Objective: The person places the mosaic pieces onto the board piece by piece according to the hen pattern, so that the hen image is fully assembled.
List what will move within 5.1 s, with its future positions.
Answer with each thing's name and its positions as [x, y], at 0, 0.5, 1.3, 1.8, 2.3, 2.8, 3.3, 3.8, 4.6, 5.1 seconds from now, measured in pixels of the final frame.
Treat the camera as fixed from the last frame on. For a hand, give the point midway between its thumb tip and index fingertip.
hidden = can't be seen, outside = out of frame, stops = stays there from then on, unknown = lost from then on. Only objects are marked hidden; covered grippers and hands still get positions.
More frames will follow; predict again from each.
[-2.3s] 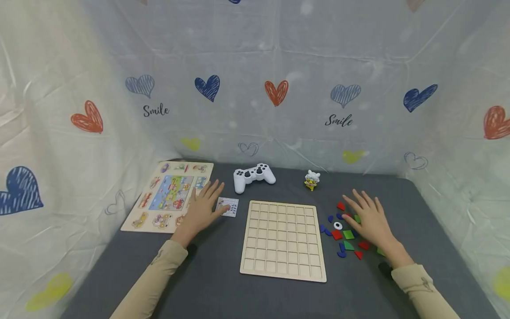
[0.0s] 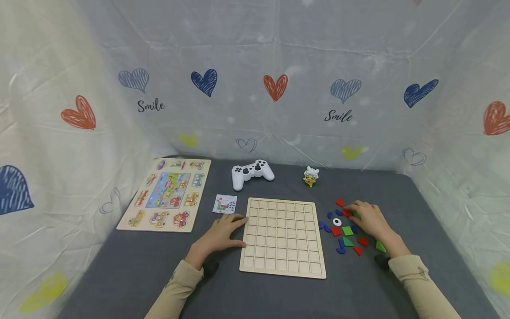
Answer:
red quarter-circle mosaic piece: [347, 213] [346, 212] [331, 207] [319, 205] [307, 205] [292, 206] [281, 205] [275, 206] [266, 211] [265, 213]
right hand: [346, 215] [344, 215] [330, 210] [316, 205] [302, 206] [287, 207] [277, 206] [270, 207] [262, 213] [264, 212]

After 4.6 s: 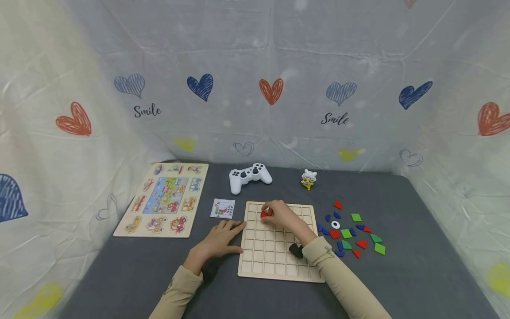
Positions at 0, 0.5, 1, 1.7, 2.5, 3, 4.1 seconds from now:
right hand: [259, 216] [262, 215] [260, 216] [275, 214] [319, 215] [344, 220] [365, 230]

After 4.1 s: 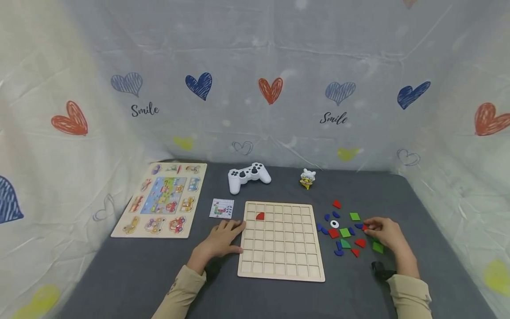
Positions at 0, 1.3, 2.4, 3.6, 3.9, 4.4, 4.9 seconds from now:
small red triangle mosaic piece: [366, 228] [351, 215] [300, 211] [259, 217] [254, 221] [252, 224] [251, 225]
right hand: [364, 229] [350, 217] [300, 211] [260, 218] [254, 222] [251, 225] [251, 226]

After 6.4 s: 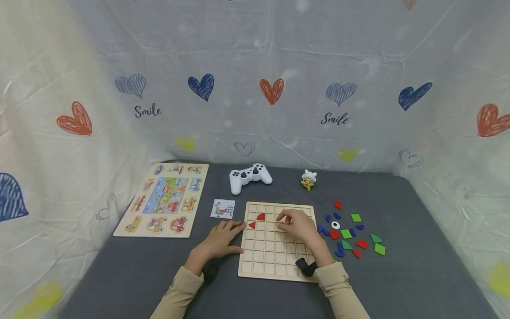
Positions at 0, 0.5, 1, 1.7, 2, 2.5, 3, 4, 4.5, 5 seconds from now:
round white eye mosaic piece: [335, 225] [335, 225] [335, 225] [335, 225] [335, 225] [335, 225] [331, 223] [298, 224] [283, 224] [270, 225]
right hand: [275, 225] [295, 224] [317, 223] [333, 225] [334, 226] [333, 227] [330, 223] [295, 226] [281, 226] [268, 226]

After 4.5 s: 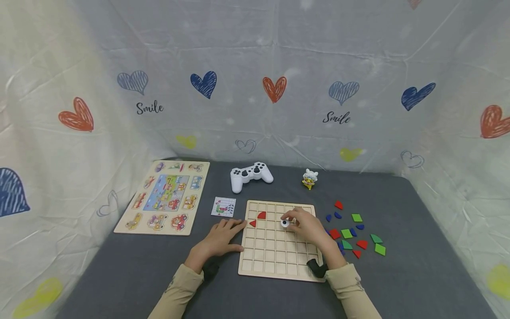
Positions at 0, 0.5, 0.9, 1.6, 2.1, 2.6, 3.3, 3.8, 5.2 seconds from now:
round white eye mosaic piece: [284, 223] [271, 224] [265, 225] stops
right hand: [282, 225] [269, 225] [263, 225] [260, 223] [259, 224] [268, 225] [300, 223] [324, 219] [353, 220]

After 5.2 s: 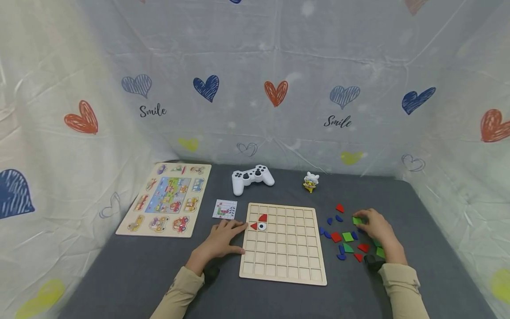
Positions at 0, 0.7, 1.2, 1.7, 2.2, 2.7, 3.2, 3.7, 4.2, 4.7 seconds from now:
green square mosaic piece: [358, 221] [332, 221] [311, 224] [295, 228] [281, 231] [269, 233] [262, 235] stops
right hand: [354, 223] [329, 221] [307, 225] [291, 229] [277, 233] [264, 235] [258, 236] [258, 236] [260, 237] [267, 236]

